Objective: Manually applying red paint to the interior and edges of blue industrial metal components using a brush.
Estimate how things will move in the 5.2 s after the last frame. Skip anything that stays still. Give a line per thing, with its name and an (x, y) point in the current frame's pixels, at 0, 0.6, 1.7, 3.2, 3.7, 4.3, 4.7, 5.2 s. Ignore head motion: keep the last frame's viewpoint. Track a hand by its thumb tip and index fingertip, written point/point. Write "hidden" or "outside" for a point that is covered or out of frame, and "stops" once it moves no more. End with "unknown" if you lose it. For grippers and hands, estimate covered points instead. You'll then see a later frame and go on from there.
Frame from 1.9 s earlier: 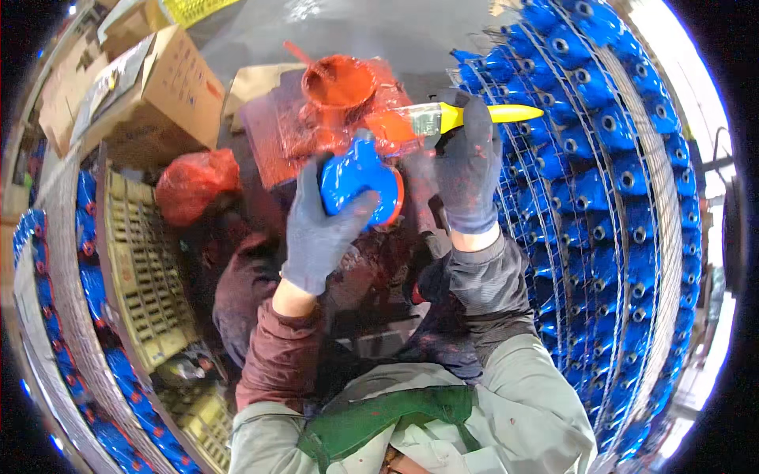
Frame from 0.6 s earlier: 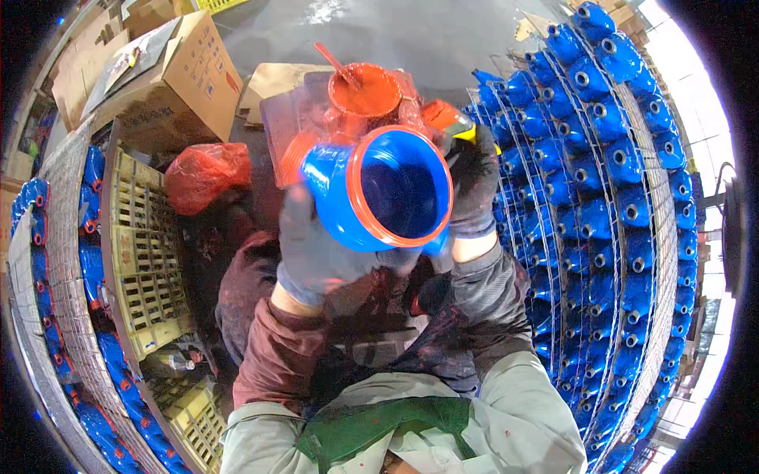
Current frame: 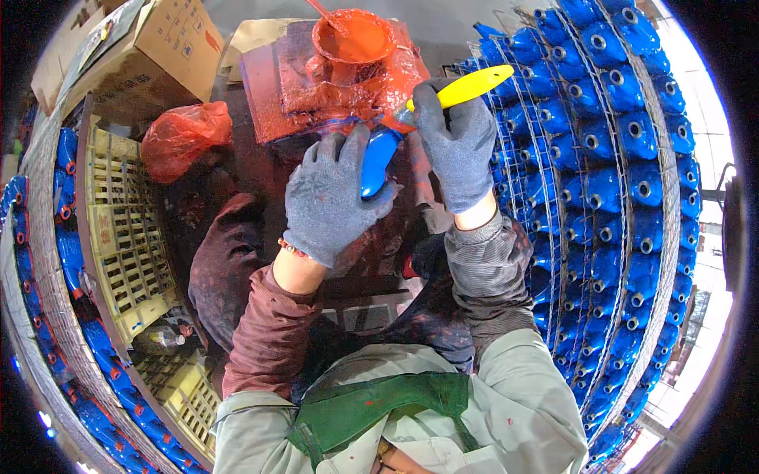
yellow-handled paintbrush: (441, 97) (444, 91) (488, 232) (436, 208) (441, 204) (620, 243) (692, 145) (674, 116)
blue metal valve housing: (370, 166) (356, 185) (347, 209) outside outside hidden hidden hidden
blue metal valve housing: hidden hidden hidden hidden hidden hidden (690, 116) (671, 94)
left hand: (388, 183)/(357, 131) (296, 143)/(379, 138) (363, 256)/(290, 161) outside outside (374, 284)/(387, 260) (366, 254)/(371, 237) (329, 249)/(323, 247)
right hand: (419, 94)/(423, 92) (469, 80)/(425, 77) (504, 234)/(480, 220) (437, 223)/(445, 196) (434, 225)/(440, 188) (590, 266)/(611, 239) (684, 160)/(685, 135) (659, 124)/(669, 103)

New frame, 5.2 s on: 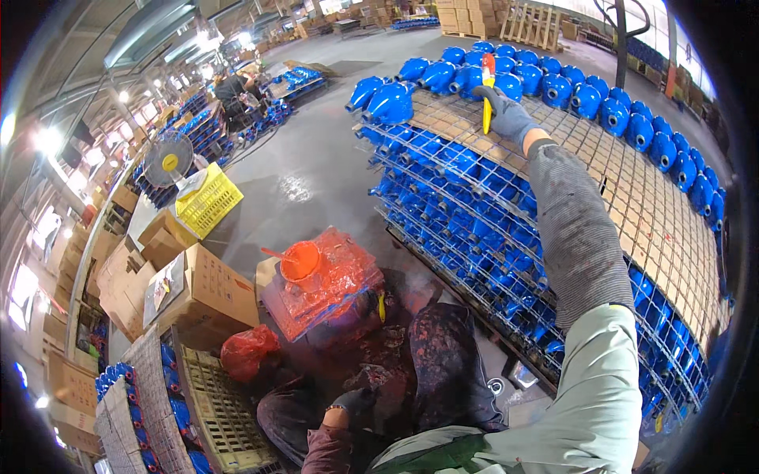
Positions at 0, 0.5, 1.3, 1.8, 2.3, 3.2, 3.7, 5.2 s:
yellow-handled paintbrush: (489, 88) (469, 58) (315, 282) (324, 249) (339, 247) (305, 298) (303, 297) (331, 265)
blue metal valve housing: (470, 81) (456, 123) (269, 347) (220, 337) (243, 328) (281, 323) (283, 325) (314, 342)
left hand: (373, 394)/(373, 396) (376, 381)/(374, 370) (217, 341)/(235, 318) (198, 365)/(208, 331) (236, 347)/(237, 326) (317, 348)/(260, 322) (261, 338)/(291, 315) (282, 336)/(334, 324)
right hand: (492, 111)/(476, 88) (449, 76)/(446, 55) (315, 280)/(310, 270) (318, 247)/(322, 241) (339, 238)/(339, 240) (302, 299)/(310, 285) (303, 299)/(309, 284) (338, 253)/(323, 258)

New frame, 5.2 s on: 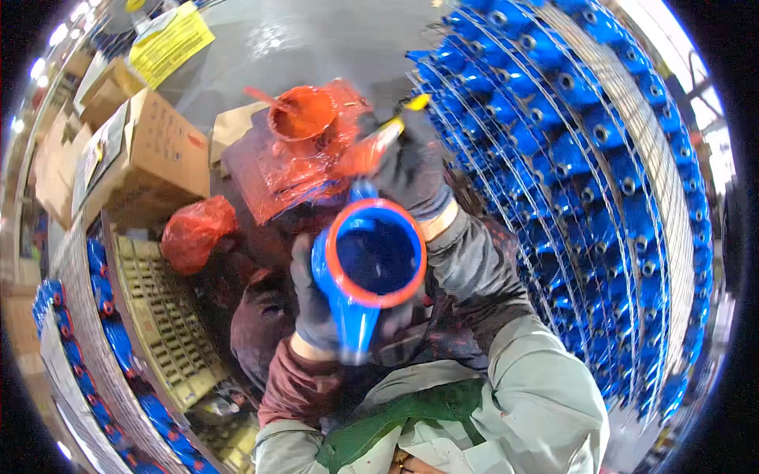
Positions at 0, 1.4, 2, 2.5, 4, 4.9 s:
yellow-handled paintbrush: (391, 130) (366, 136) (362, 147) (382, 140) (423, 217) (461, 278)
blue metal valve housing: (365, 263) (309, 218) (338, 216) (336, 228) (267, 223) (274, 453)
left hand: (293, 242)/(391, 230) (250, 232)/(338, 191) (355, 240)/(317, 193) (320, 227)/(321, 195) (225, 241)/(253, 196) (314, 443)/(243, 473)
right hand: (409, 114)/(382, 115) (381, 129)/(352, 132) (357, 138)/(357, 141) (380, 122)/(380, 128) (437, 206)/(415, 206) (468, 276)/(461, 269)

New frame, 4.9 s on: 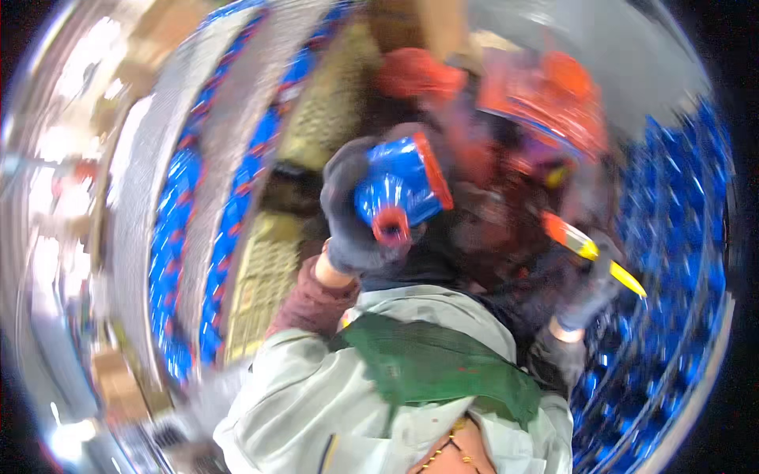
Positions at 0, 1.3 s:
yellow-handled paintbrush: (589, 250) (588, 233)
left hand: (423, 221)/(361, 163) (180, 267)/(153, 256)
right hand: (595, 252)/(593, 245) (596, 239)/(594, 225)

